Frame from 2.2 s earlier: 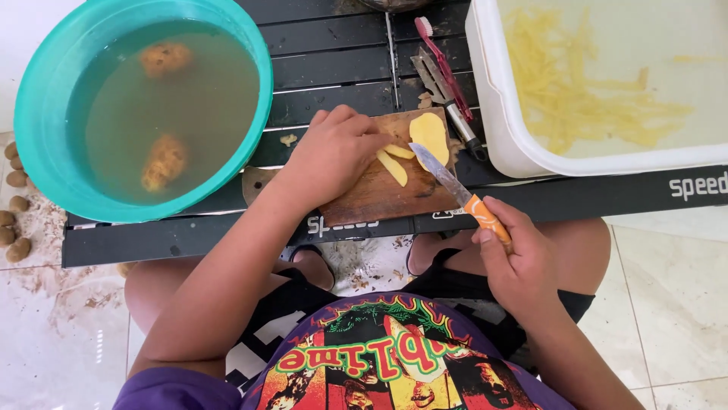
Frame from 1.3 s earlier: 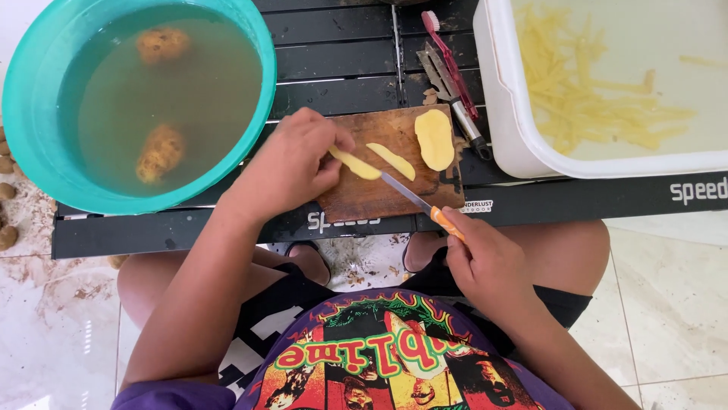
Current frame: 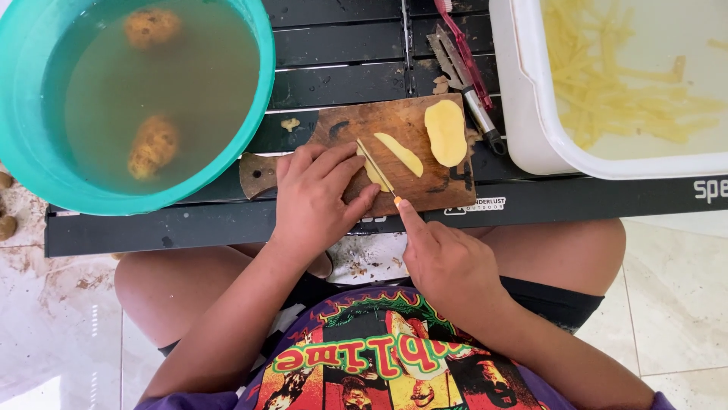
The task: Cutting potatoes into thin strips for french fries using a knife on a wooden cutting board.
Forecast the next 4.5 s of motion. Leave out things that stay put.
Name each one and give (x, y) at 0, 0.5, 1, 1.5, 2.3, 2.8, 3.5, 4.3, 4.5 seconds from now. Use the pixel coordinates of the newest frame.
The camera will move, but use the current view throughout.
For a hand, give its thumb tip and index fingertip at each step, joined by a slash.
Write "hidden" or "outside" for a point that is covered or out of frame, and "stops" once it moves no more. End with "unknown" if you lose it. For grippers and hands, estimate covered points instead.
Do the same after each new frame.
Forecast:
orange-handled knife: (390, 190) (395, 192) (409, 192) (404, 188) (428, 190) (434, 200) (402, 194) stops
left hand: (378, 179)/(364, 160) (379, 177)/(365, 158) (372, 182)/(360, 154) (369, 180)/(362, 145) (380, 137)/(376, 144) (363, 158)/(361, 160) (380, 182)/(365, 164) stops
right hand: (413, 236)/(401, 200) (413, 239)/(402, 201) (436, 234)/(437, 198) (430, 236)/(419, 198) (456, 231)/(434, 201) (465, 240)/(458, 206) (420, 237)/(410, 194) (424, 238)/(418, 200) (424, 242)/(417, 203)

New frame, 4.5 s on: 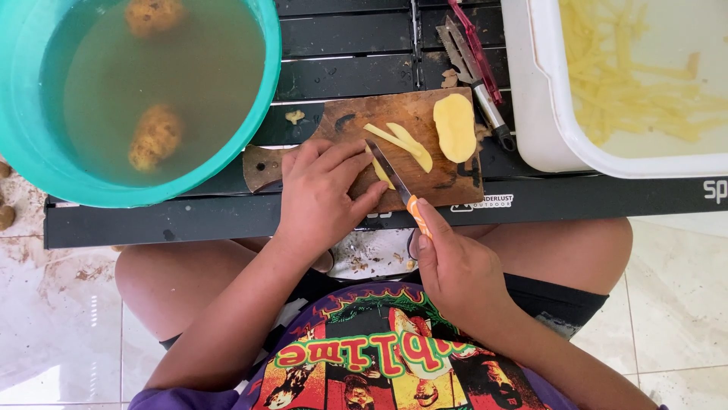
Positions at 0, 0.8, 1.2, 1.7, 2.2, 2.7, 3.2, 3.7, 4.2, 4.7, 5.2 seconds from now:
orange-handled knife: (405, 194) (404, 193) (399, 187) (402, 203) (455, 215) (481, 202) (458, 213) (466, 193) (477, 190) (430, 187) (405, 195)
potato slice: (413, 146) (413, 146) (413, 146) (413, 146) (413, 146) (413, 146) (413, 146) (413, 146) (427, 149) (383, 160) (380, 170)
left hand: (382, 178)/(372, 157) (383, 177)/(372, 156) (379, 184)/(368, 154) (375, 184)/(366, 151) (373, 169)/(382, 151) (376, 172)/(371, 169) (463, 67)/(482, 36) (374, 147)/(378, 136) (401, 144)/(417, 131) (364, 136)/(363, 145) (386, 190)/(371, 164)
right hand: (426, 239)/(420, 200) (422, 239)/(416, 200) (416, 236)/(416, 195) (430, 258)/(420, 216) (486, 268)/(485, 222) (507, 256)/(509, 212) (490, 263)/(485, 218) (492, 242)/(485, 197) (499, 236)/(497, 191) (458, 234)/(451, 195) (429, 244)/(420, 204)

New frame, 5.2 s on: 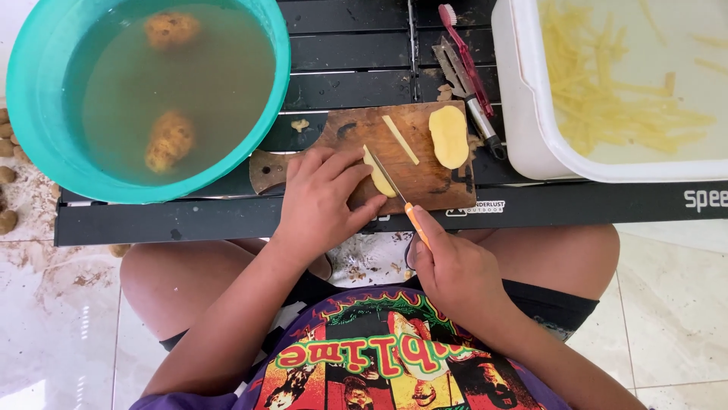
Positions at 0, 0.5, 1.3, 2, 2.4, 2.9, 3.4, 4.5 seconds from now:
orange-handled knife: (403, 199) (397, 196) (394, 196) (401, 195) (414, 209) (452, 195) (434, 194) (433, 199)
potato slice: (379, 174) (380, 178) (380, 176) (381, 183) (374, 190) stops
left hand: (384, 194)/(370, 169) (387, 193)/(374, 169) (380, 197)/(370, 168) (385, 196)/(380, 166) (384, 207)/(388, 159) (373, 151)/(383, 151) (382, 185)/(391, 158) (373, 191)/(376, 171)
right hand: (425, 246)/(416, 208) (419, 242)/(406, 200) (409, 253)/(410, 203) (431, 237)/(416, 201) (447, 251)/(437, 215) (480, 241)/(476, 203) (456, 236)/(453, 202) (456, 240)/(454, 206)

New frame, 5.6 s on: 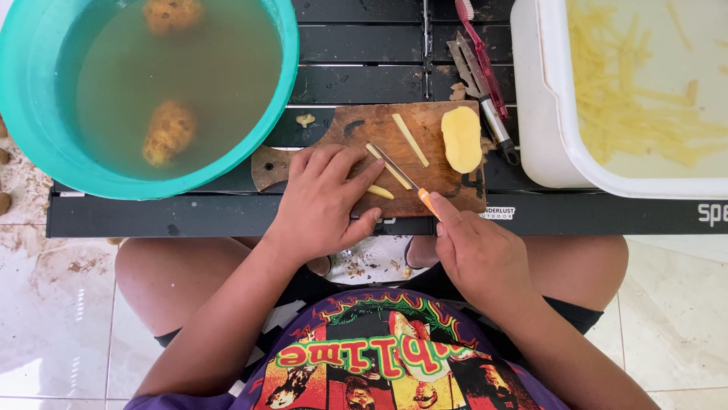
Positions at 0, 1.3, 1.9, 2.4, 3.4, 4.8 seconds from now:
potato slice: (379, 191) (379, 191) (379, 191) (379, 191) (385, 167) (383, 164)
left hand: (382, 211)/(387, 164) (383, 201)/(384, 148) (386, 204)/(373, 163) (389, 212)/(391, 152) (384, 199)/(381, 172) (384, 200)/(385, 169)
right hand: (440, 223)/(429, 190) (440, 224)/(428, 191) (442, 234)/(427, 199) (447, 232)/(427, 199) (449, 237)/(447, 203) (431, 238)/(422, 199)

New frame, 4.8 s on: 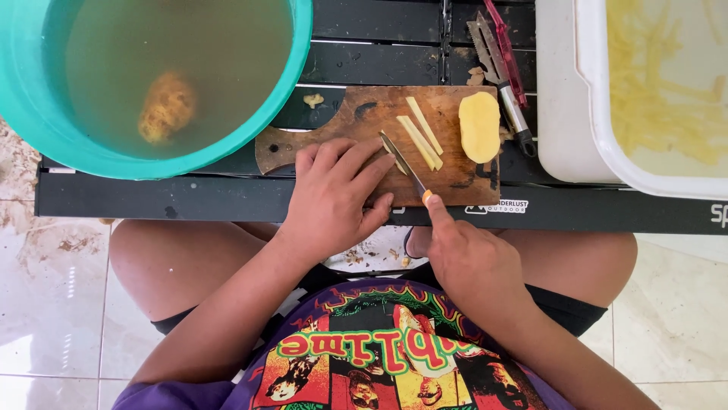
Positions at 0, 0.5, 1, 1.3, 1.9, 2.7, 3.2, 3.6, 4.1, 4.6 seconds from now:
orange-handled knife: (420, 186) (415, 189) (431, 197) (472, 169) (475, 176) (518, 171) outside (713, 78) outside outside
bunch of thin potato strips: (422, 137) (422, 137) (422, 137) (422, 137) (411, 150) (473, 117) hidden hidden hidden hidden
left hand: (392, 191)/(394, 158) (389, 194)/(388, 153) (386, 196)/(386, 141) (396, 195)/(387, 165) (396, 200)/(397, 154) (380, 193)/(377, 134) (412, 176)/(423, 125) (448, 173)/(462, 126) (450, 166)/(465, 114) (466, 158)/(490, 104)
right hand: (438, 231)/(430, 191) (440, 231)/(426, 201) (454, 237)/(446, 205) (496, 213)/(496, 178) (515, 202)/(495, 183) (569, 214)/(551, 180) outside outside outside outside

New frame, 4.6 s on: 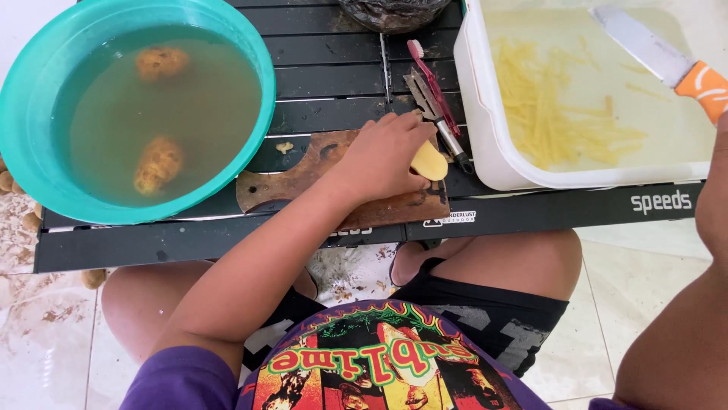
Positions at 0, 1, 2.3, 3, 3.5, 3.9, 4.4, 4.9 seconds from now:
orange-handled knife: (673, 71) (377, 210) (376, 213) (379, 214) (382, 192) (382, 196) (375, 205) (372, 210)
peeled potato half: (428, 161) (342, 190) (350, 187) stops
potato edge slice: hidden hidden hidden (369, 186) (372, 170) stops
left hand: (418, 181)/(430, 134) (353, 222)/(342, 181) (352, 213)/(341, 178) (353, 212)/(341, 175) (355, 214)/(341, 175) (356, 210)/(363, 160) (355, 212)/(339, 176) (356, 212)/(340, 178)
right hand: outside/(696, 143) (395, 254)/(392, 218) (397, 268)/(390, 218) (398, 259)/(401, 217) (403, 239)/(399, 195) (401, 244)/(395, 201) (396, 253)/(389, 209) (397, 266)/(387, 215)

